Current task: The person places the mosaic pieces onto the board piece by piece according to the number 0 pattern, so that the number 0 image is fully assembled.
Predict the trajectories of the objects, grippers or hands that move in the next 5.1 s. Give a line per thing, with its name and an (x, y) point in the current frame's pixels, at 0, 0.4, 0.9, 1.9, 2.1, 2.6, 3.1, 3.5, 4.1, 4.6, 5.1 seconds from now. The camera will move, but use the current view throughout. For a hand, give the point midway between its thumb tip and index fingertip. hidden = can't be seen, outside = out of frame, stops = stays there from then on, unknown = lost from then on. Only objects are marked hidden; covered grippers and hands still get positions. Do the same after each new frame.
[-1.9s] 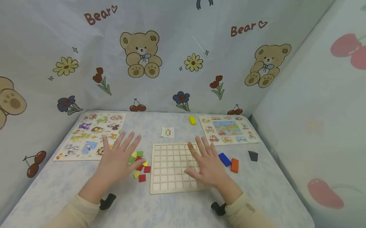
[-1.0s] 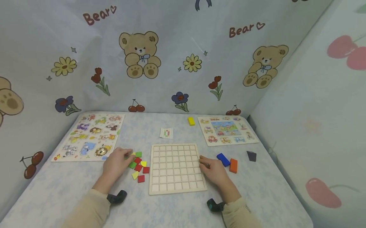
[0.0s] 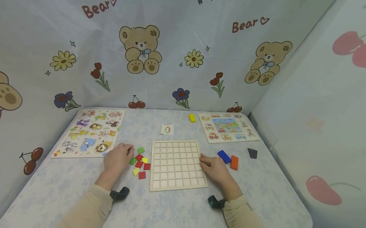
yellow quarter-circle tile: (135, 149) (136, 147) (163, 147) (172, 149) stops
red square tile: (139, 157) (139, 157) (139, 157) (139, 157) (139, 157) (139, 157) (139, 156) (139, 155) (146, 151) (170, 148) (177, 150)
left hand: (134, 149) (136, 148) (164, 145) (173, 150) (169, 147) (137, 147) (139, 159) (138, 159) (145, 154) (170, 150) (179, 152)

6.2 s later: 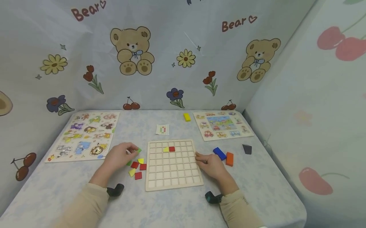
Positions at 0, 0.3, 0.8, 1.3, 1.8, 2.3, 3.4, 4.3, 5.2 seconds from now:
yellow quarter-circle tile: (141, 161) (141, 160) (141, 160) (141, 161) (141, 154) (143, 152) (174, 146) (179, 150) (178, 149)
left hand: (140, 152) (144, 159) (143, 161) (143, 162) (141, 156) (143, 155) (177, 144) (181, 149) (137, 146)

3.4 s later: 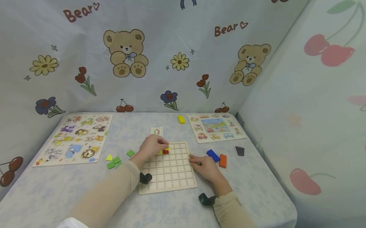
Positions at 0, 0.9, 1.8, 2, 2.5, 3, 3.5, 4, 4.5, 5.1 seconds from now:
green square tile: (130, 153) (130, 153) (130, 153) (130, 153) (131, 153) (135, 153) (150, 153) (159, 153) (161, 158) (160, 157)
left hand: (171, 146) (175, 151) (131, 148) (130, 150) (132, 153) (136, 153) (152, 154) (161, 154) (162, 161) (161, 159)

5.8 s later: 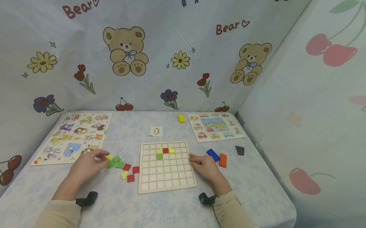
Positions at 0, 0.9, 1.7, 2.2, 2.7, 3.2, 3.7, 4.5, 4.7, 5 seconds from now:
green square tile: (110, 165) (110, 164) (114, 162) (128, 162) (148, 162) (160, 160) stops
left hand: (112, 159) (111, 165) (115, 163) (130, 164) (149, 163) (161, 161) (162, 165) (146, 159) (128, 156) (117, 158)

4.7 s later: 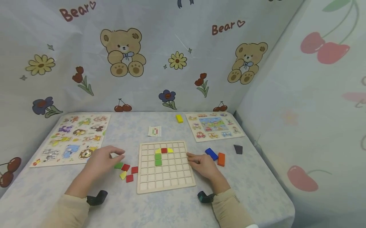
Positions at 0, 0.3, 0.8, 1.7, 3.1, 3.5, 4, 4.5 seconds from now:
green square tile: (115, 159) (115, 159) (115, 159) (116, 160) (142, 161) (157, 169) (160, 169) (160, 169)
left hand: (126, 156) (115, 159) (116, 161) (117, 161) (144, 162) (159, 170) stops

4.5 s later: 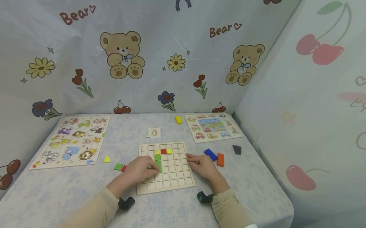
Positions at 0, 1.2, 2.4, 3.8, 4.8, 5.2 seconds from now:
yellow quarter-circle tile: (107, 160) (108, 159) (129, 163) (158, 177) stops
left hand: (159, 173) (112, 162) (130, 161) (160, 181) (160, 180) (144, 163)

